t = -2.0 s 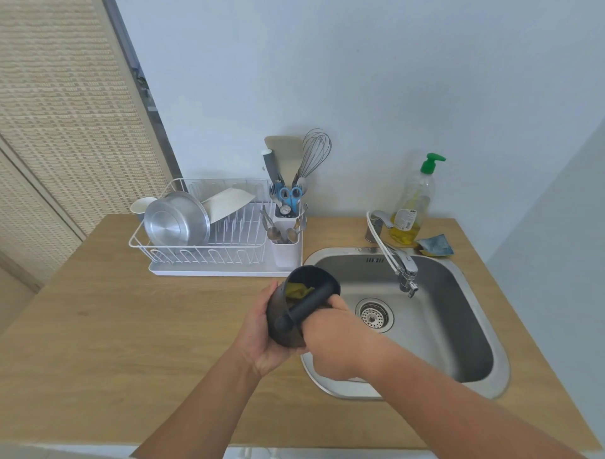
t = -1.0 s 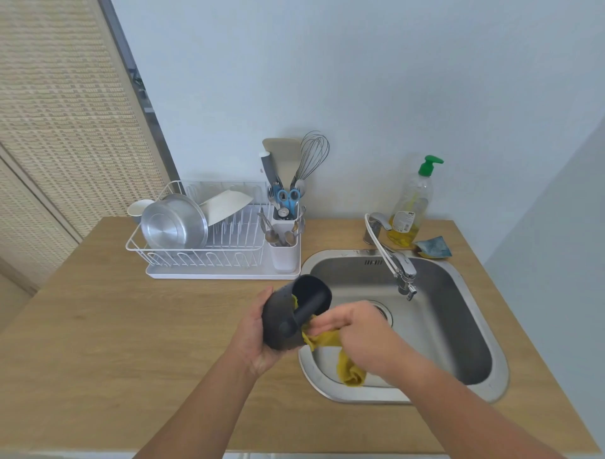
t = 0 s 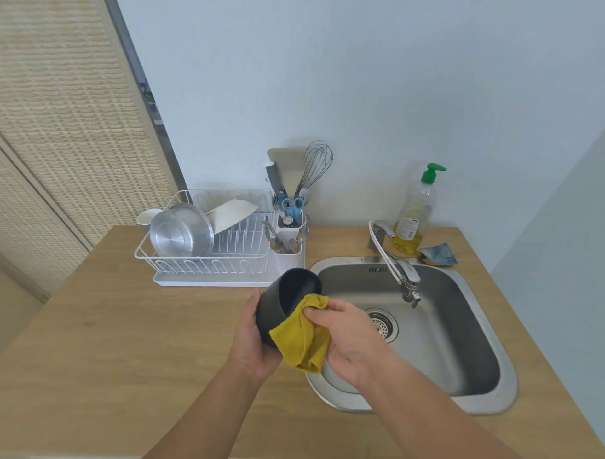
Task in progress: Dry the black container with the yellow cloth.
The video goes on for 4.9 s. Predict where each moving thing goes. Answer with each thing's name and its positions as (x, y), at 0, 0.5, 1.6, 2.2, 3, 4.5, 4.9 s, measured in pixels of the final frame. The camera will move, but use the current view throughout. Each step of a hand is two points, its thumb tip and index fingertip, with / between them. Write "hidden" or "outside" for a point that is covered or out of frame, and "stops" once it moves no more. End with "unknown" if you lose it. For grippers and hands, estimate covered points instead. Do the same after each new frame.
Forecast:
black knock box container: (285, 303) (287, 313) (297, 314) (302, 318) (297, 319) (294, 309) (307, 316)
yellow cloth: (302, 334) (305, 352) (342, 311) (340, 311) (332, 325) (312, 315) (333, 324)
left hand: (264, 293)/(290, 294) (267, 299)/(283, 296) (278, 289)/(300, 290) (286, 297)/(308, 298) (279, 297)/(303, 298) (281, 286)/(307, 293) (297, 283)/(319, 297)
right hand: (304, 316)/(300, 308) (282, 318)/(297, 326) (321, 349)/(320, 357) (325, 353)/(323, 357) (335, 368)/(301, 365) (329, 324)/(313, 306) (331, 360)/(324, 341)

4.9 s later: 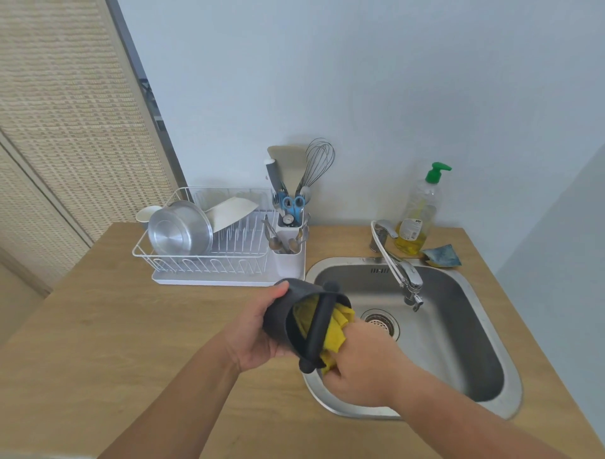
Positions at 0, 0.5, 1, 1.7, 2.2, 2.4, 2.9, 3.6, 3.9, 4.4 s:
black knock box container: (304, 320) (304, 328) (306, 335) (302, 321) (299, 319) (310, 323) (278, 302) (337, 322) (321, 300) (330, 316)
yellow cloth: (331, 328) (326, 340) (334, 340) (328, 324) (336, 332) (334, 331) (374, 315) (368, 341) (351, 300) (341, 272)
left hand: (295, 286)/(317, 300) (299, 296)/(314, 308) (296, 304)/(314, 318) (281, 303)/(314, 309) (278, 296)/(310, 299) (293, 299)/(320, 303) (252, 293)/(286, 290) (334, 355)/(332, 337) (324, 307)/(325, 310) (319, 318)/(327, 311)
right hand: (328, 366)/(321, 346) (338, 360)/(327, 358) (359, 349)/(347, 357) (338, 361)/(320, 328) (355, 347)/(316, 335) (327, 333)/(327, 327) (390, 303)/(378, 301) (359, 304)/(355, 303) (354, 284)/(342, 285) (340, 281)/(325, 285)

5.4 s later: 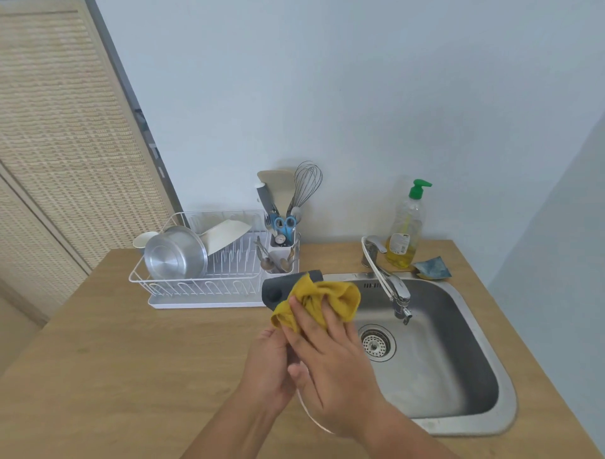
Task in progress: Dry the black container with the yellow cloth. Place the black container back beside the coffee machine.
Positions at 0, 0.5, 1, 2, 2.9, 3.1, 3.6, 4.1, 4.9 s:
black knock box container: (288, 292) (291, 306) (283, 305) (249, 320) (200, 346) stops
yellow cloth: (317, 302) (334, 281) (326, 288) (310, 371) (246, 393) (223, 385) (239, 446) (256, 428) (211, 430)
left hand: (303, 320)/(316, 316) (280, 314)/(298, 308) (275, 312)/(293, 306) (268, 338)/(262, 332) (226, 354)/(226, 352) (206, 343)/(195, 346) outside (191, 408)/(207, 382) (189, 423)/(184, 430)
right hand: (290, 355)/(284, 314) (310, 321)/(318, 277) (303, 322)/(308, 286) (315, 360)/(313, 347) (261, 352)/(276, 356) (269, 333)/(272, 337) outside (295, 409)/(316, 391) (256, 400)/(250, 403)

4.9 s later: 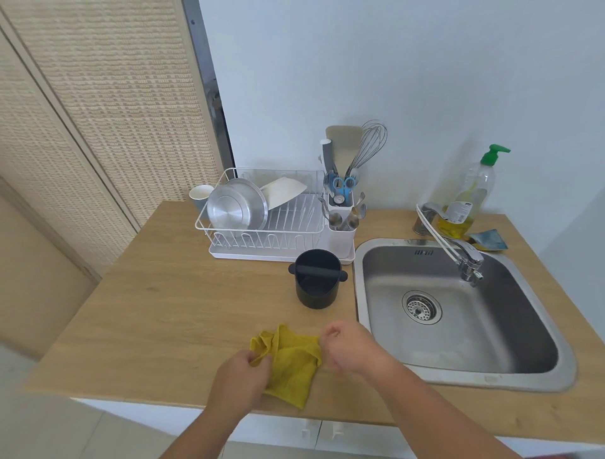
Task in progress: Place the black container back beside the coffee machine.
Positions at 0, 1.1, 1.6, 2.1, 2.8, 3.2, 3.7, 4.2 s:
black knock box container: (318, 278) (318, 278) (318, 270) (274, 267) outside hidden hidden hidden
yellow cloth: (288, 363) (315, 347) (315, 347) (315, 347) hidden hidden hidden hidden
left hand: (269, 356)/(262, 361) (294, 310)/(297, 312) (289, 276)/(299, 266) (256, 263)/(265, 255) outside unknown
right hand: (333, 340)/(325, 343) (356, 315)/(350, 307) (344, 285)/(341, 270) (321, 267)/(315, 255) outside unknown

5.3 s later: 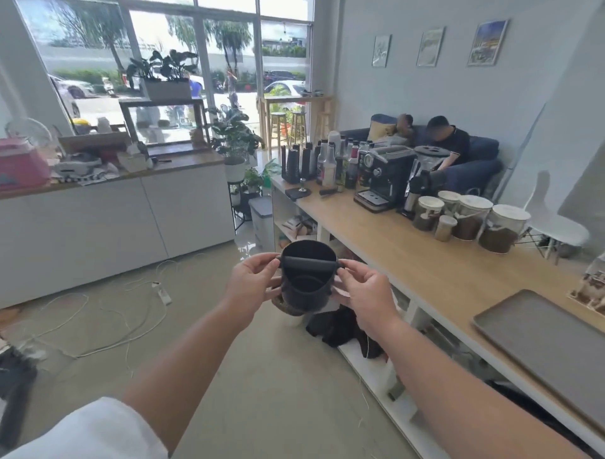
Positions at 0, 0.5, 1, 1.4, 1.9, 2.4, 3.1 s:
black knock box container: (307, 275) (312, 209) (301, 178) (322, 170) (378, 184) (391, 197) (393, 209)
left hand: (276, 264)/(282, 260) (291, 203)/(295, 200) (285, 172)/(288, 170) (311, 162)/(314, 161) (367, 178)/(372, 176) (383, 189)/(384, 189) (384, 201)/(386, 202)
right hand: (341, 272)/(334, 265) (334, 208)/(329, 204) (318, 177)/(316, 174) (337, 171)/(336, 167) (391, 188)/(390, 182) (402, 204)/(403, 198) (404, 215)/(406, 211)

